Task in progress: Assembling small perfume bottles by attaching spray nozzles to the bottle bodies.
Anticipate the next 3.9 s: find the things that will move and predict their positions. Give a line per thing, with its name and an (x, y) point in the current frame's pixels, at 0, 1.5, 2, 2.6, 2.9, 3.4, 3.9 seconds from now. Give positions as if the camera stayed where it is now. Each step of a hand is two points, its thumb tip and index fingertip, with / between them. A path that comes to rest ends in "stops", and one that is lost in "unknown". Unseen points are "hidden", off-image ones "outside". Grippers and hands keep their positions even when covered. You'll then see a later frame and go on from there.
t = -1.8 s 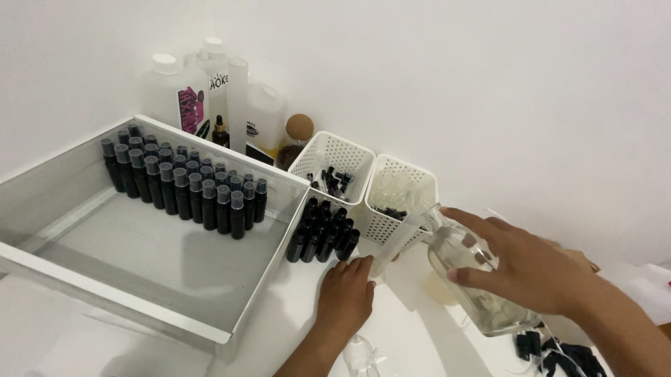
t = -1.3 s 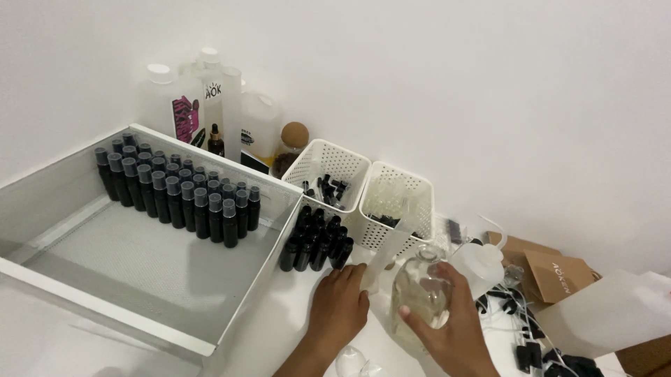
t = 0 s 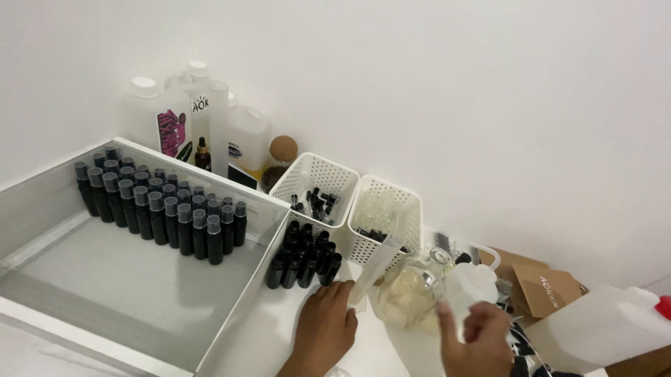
plastic squeeze bottle with curved spout: (467, 295) (489, 317) (492, 321) (520, 323) (527, 325) (525, 323) (522, 322)
right hand: (440, 305)/(473, 313) (475, 322)/(486, 268) (478, 324)/(491, 274) (507, 322)/(521, 270) (513, 322)/(526, 274) (514, 323)/(532, 275) (510, 323)/(526, 271)

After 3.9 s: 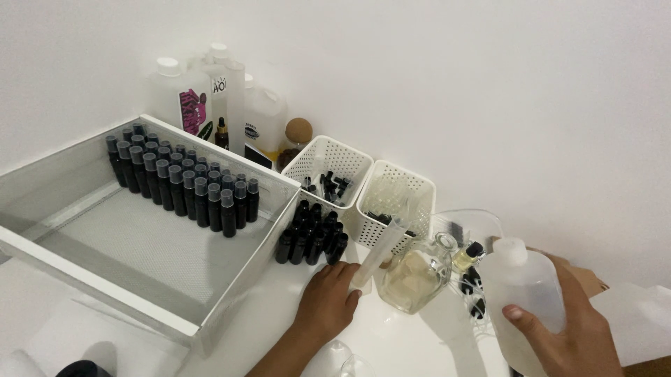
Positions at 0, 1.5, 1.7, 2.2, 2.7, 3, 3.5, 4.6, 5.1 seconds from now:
plastic squeeze bottle with curved spout: (524, 307) (491, 299) (492, 299) (489, 298) (504, 294) (495, 280) (468, 275) stops
small clear beaker: (346, 368) (346, 368) (346, 368) (346, 368) (346, 368) hidden hidden (323, 273) (295, 253)
left hand: (357, 293)/(359, 267) (356, 293)/(360, 269) (356, 293)/(359, 270) (358, 292)/(361, 268) (358, 293)/(361, 269) (353, 284)/(359, 259) (350, 273)/(360, 263) (371, 299)/(366, 258) (354, 278)/(336, 251)
right hand: (512, 307)/(534, 257) (480, 306)/(510, 252) (480, 304)/(504, 253) (477, 301)/(497, 250) (496, 296)/(523, 249) (497, 281)/(517, 264) (508, 279)/(559, 274) (369, 306)/(390, 260) (380, 250)/(403, 235)

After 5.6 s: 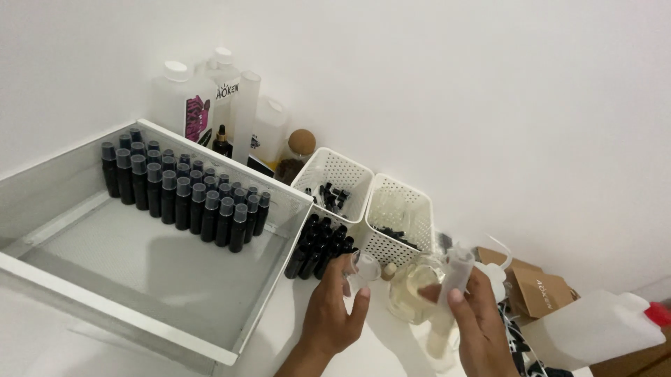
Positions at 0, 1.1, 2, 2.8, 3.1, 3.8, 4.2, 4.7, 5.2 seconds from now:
translucent measuring cylinder: (450, 301) (430, 294) (435, 293) stops
small clear beaker: (362, 272) (370, 280) (370, 282) stops
left hand: (364, 290)/(353, 257) (376, 298)/(364, 262) (377, 300)/(365, 264) (383, 304)/(365, 273) stops
right hand: (456, 291)/(450, 266) (424, 292)/(417, 274) (433, 292)/(425, 278) (435, 290)/(427, 275) stops

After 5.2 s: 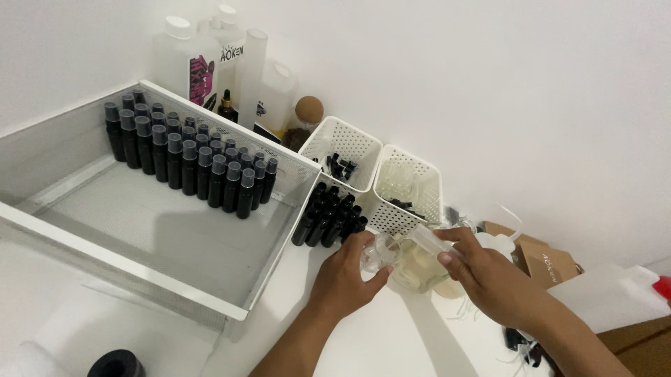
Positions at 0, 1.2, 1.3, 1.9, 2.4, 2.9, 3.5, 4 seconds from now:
translucent measuring cylinder: (445, 254) (446, 252) (445, 251) (434, 258) (427, 264) (433, 271) (407, 235) (407, 227)
small clear beaker: (380, 253) (379, 254) (380, 254) (378, 256) (377, 257) (373, 248) (363, 245) (391, 267)
left hand: (388, 270)/(373, 240) (388, 270)/(374, 239) (388, 270)/(373, 239) (385, 270)/(377, 241) (384, 269)/(379, 239) (382, 262)/(366, 227) (373, 260)/(356, 223) (406, 284)/(388, 247)
right hand: (443, 255)/(435, 238) (442, 252)/(436, 235) (442, 252)/(434, 237) (423, 259)/(417, 247) (422, 267)/(418, 254) (420, 250)/(409, 240) (416, 229)/(433, 206) (391, 292)/(416, 244)

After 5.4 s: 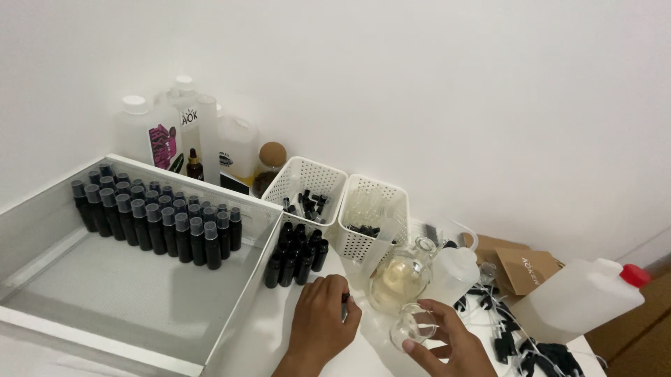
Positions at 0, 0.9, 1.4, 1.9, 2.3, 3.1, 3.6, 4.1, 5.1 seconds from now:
small clear beaker: (414, 328) (409, 325) (416, 288) (399, 262) (390, 253) (383, 253) stops
small black perfume bottle body: (344, 307) (342, 282) stops
left hand: (348, 301)/(343, 300) (351, 286)/(347, 268) (347, 286)/(344, 256) (346, 290)/(343, 263) stops
right hand: (407, 342)/(421, 304) (403, 340)/(412, 305) (412, 303)/(417, 258) (404, 273)/(401, 243) (402, 270)/(390, 234) (395, 269)/(380, 237) stops

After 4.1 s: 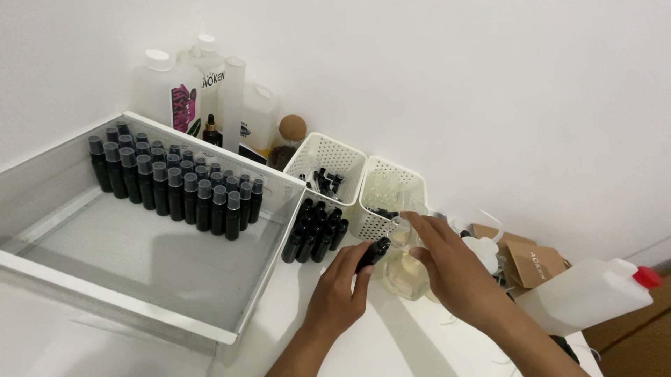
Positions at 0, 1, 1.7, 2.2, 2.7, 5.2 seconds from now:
small clear beaker: (406, 232) (407, 230) (407, 230) (404, 230) (398, 229) (421, 350)
small black perfume bottle body: (371, 254) (371, 255) (372, 255) (372, 255) (369, 254) (355, 256)
left hand: (368, 268)/(369, 242) (368, 268)/(369, 242) (369, 268)/(369, 242) (368, 269)/(370, 242) (366, 267)/(369, 243) (360, 269)/(344, 247)
right hand: (421, 251)/(403, 217) (422, 247)/(404, 214) (422, 248)/(403, 212) (423, 249)/(398, 212) (433, 249)/(388, 214) (495, 349)/(501, 333)

